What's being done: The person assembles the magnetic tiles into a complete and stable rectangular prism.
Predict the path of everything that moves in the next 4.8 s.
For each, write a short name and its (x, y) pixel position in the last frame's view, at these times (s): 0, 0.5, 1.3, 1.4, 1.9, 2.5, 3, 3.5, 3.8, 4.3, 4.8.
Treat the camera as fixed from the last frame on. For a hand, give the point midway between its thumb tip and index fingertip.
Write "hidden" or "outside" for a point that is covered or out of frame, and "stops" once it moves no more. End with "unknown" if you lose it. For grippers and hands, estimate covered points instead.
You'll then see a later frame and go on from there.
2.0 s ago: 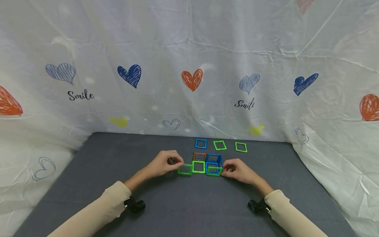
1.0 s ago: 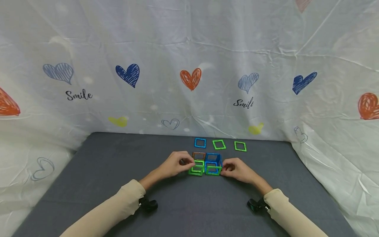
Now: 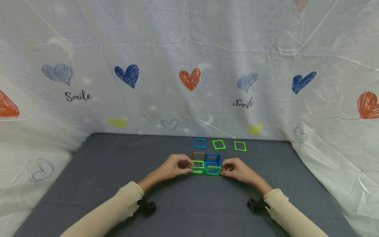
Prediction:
left hand: (192, 170) (192, 169) (193, 169) (194, 169) (187, 167) (184, 152) (192, 147) (199, 146) (198, 145) stops

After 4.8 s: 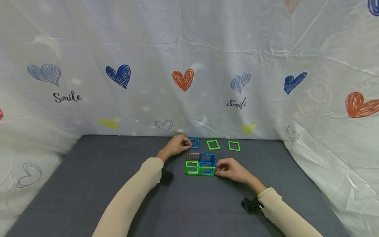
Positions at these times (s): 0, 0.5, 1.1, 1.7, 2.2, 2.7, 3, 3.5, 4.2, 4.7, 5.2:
blue square magnetic tile: (194, 144) (187, 142) (176, 139) (169, 141) (167, 145) (169, 153) (170, 156) (172, 159) (176, 162) (181, 163) (182, 163)
left hand: (190, 147) (183, 145) (172, 144) (165, 146) (162, 148) (162, 150) (164, 153) (166, 157) (172, 161) (178, 162) (179, 162)

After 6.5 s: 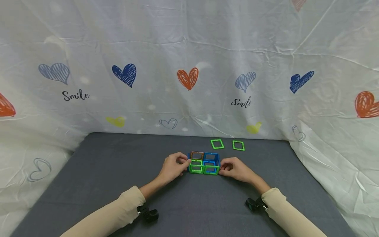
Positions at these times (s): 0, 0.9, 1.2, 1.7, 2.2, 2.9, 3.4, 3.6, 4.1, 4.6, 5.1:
left hand: (189, 161) (188, 162) (187, 168) stops
right hand: (217, 173) (218, 173) (217, 173) (222, 168) (235, 159) (239, 150) (240, 151) (240, 151) (240, 152) stops

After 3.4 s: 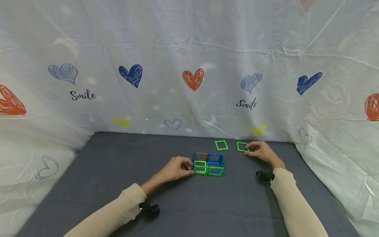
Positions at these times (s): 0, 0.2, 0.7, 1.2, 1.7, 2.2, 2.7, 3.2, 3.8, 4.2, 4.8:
green square magnetic tile: (243, 147) (243, 147) (243, 148) (244, 150) (243, 150) (240, 150) (237, 151) (230, 154) (220, 158) (217, 159) (216, 160)
right hand: (244, 152) (244, 152) (245, 153) (245, 154) (245, 156) (242, 156) (240, 159) (232, 161) (222, 165) (218, 167) (217, 167)

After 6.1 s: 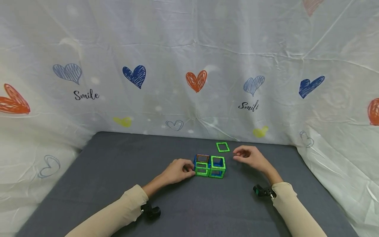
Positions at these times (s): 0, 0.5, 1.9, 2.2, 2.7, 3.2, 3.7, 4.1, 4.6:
green square magnetic tile: (223, 147) (223, 147) (223, 147) (224, 148) (227, 148) (229, 149) (228, 148) (223, 150) (218, 154)
right hand: (233, 156) (230, 152) (225, 152) (225, 152) (228, 153) (230, 154) (229, 154) (225, 157) (219, 161)

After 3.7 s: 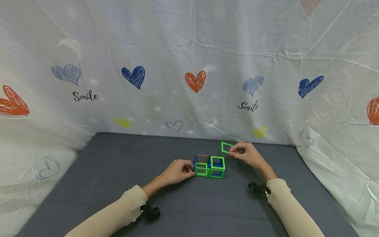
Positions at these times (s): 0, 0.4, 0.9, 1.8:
green square magnetic tile: (227, 148) (223, 151) (217, 154) (204, 159)
right hand: (229, 154) (224, 157) (219, 161) (205, 166)

